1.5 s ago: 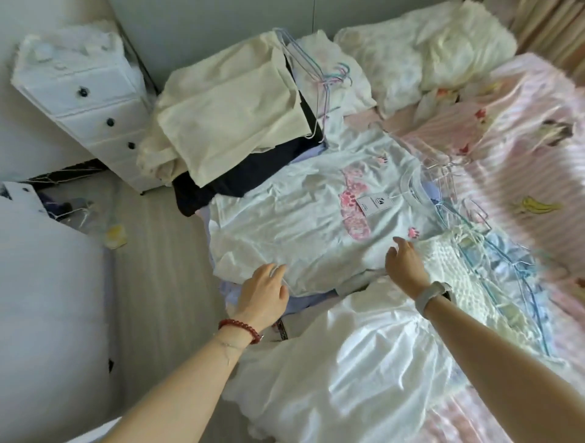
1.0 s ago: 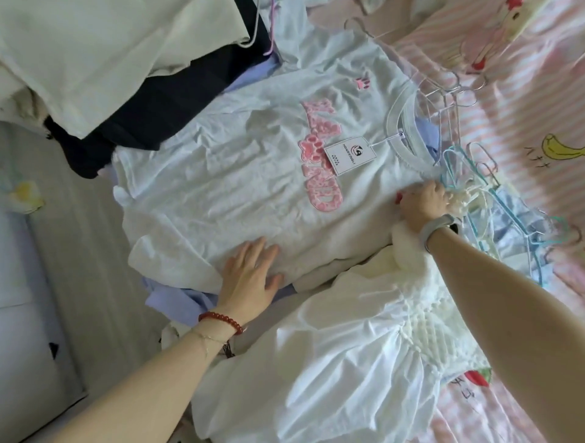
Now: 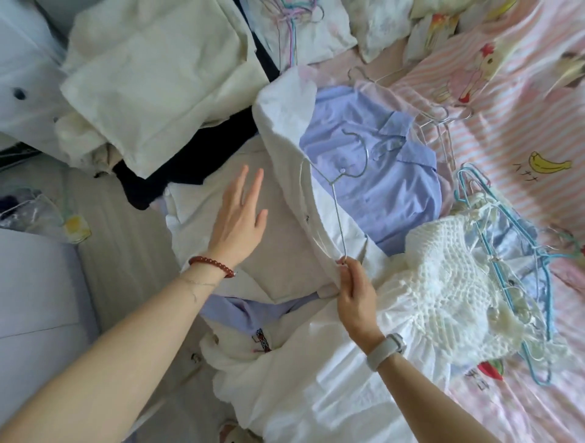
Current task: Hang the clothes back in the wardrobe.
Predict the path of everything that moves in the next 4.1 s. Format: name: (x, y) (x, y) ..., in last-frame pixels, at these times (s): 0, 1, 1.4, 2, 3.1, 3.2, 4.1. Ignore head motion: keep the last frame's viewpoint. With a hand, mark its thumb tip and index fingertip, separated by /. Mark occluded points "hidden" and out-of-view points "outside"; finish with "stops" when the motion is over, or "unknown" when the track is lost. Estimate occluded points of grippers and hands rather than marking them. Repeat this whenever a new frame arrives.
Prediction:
white T-shirt with pink print on hanger: (274, 215) (186, 364) outside hidden hidden hidden hidden
left hand: (264, 208)/(257, 167) outside outside unknown
right hand: (342, 266)/(334, 263) (220, 354)/(219, 347) outside unknown

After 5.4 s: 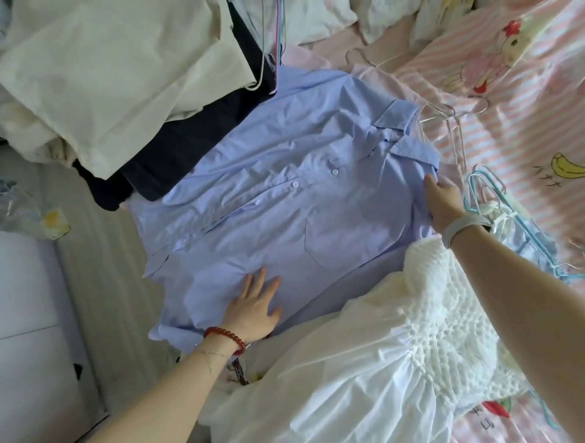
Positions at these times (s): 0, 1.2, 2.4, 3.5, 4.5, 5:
lavender-blue collared shirt on hanger: (292, 206) (146, 385) hidden hidden hidden hidden
left hand: (281, 305)/(279, 272) (154, 314)/(132, 262) outside unknown
right hand: (426, 179)/(417, 193) (302, 375)/(307, 367) unknown

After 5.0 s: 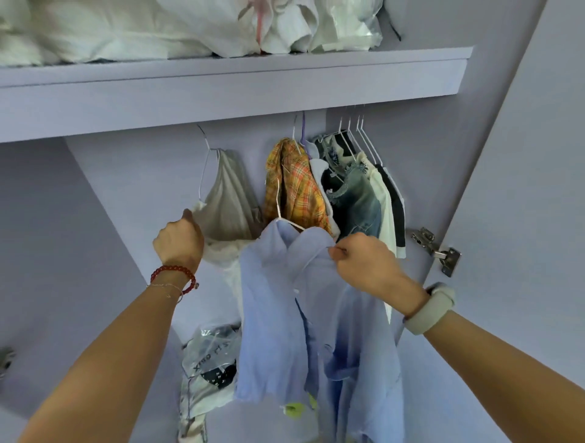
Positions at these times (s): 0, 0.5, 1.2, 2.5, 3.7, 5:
white T-shirt with pink print on hanger: (227, 228) (173, 264) (202, 274) (308, 235) stops
lavender-blue collared shirt on hanger: (315, 329) (259, 334) (257, 248) (323, 257) stops
left hand: (183, 225)/(185, 223) (118, 241)/(127, 224) (213, 215)/(211, 214) (378, 340)/(371, 302) outside outside
right hand: (331, 243)/(346, 264) (303, 252)/(314, 258) (292, 175)/(294, 188) (442, 384)/(439, 355) unknown

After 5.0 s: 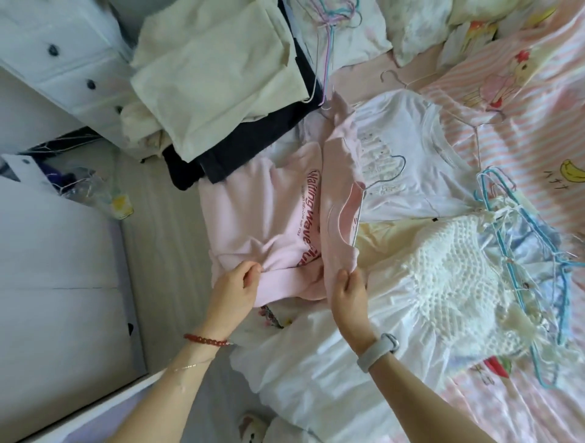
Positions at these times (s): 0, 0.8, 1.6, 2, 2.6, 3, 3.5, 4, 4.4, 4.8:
pink printed T-shirt on hanger: (288, 224) outside hidden hidden hidden hidden hidden hidden hidden hidden
left hand: (256, 267)/(262, 274) outside outside unknown
right hand: (344, 270)/(339, 282) outside unknown

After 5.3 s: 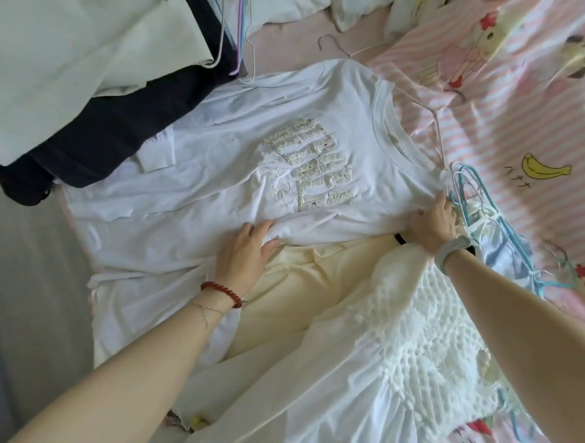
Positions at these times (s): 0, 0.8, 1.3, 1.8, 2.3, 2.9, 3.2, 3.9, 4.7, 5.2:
white long-sleeved top on hanger: (270, 178) (203, 212) outside outside hidden hidden hidden hidden hidden hidden
left hand: (275, 237)/(271, 220) (165, 305)/(171, 312) outside unknown
right hand: (420, 213)/(445, 191) (273, 285)/(272, 311) outside unknown

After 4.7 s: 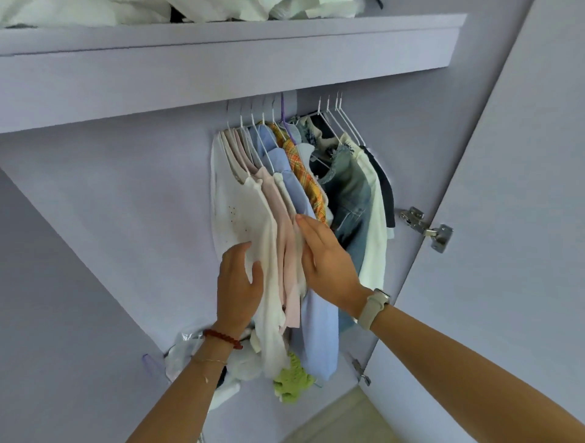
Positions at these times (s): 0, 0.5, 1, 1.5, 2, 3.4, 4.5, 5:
left hand: (257, 261)/(249, 243) (515, 421)/(515, 392) outside outside outside outside outside outside
right hand: (306, 245)/(298, 219) outside/(584, 433) outside outside outside outside outside unknown

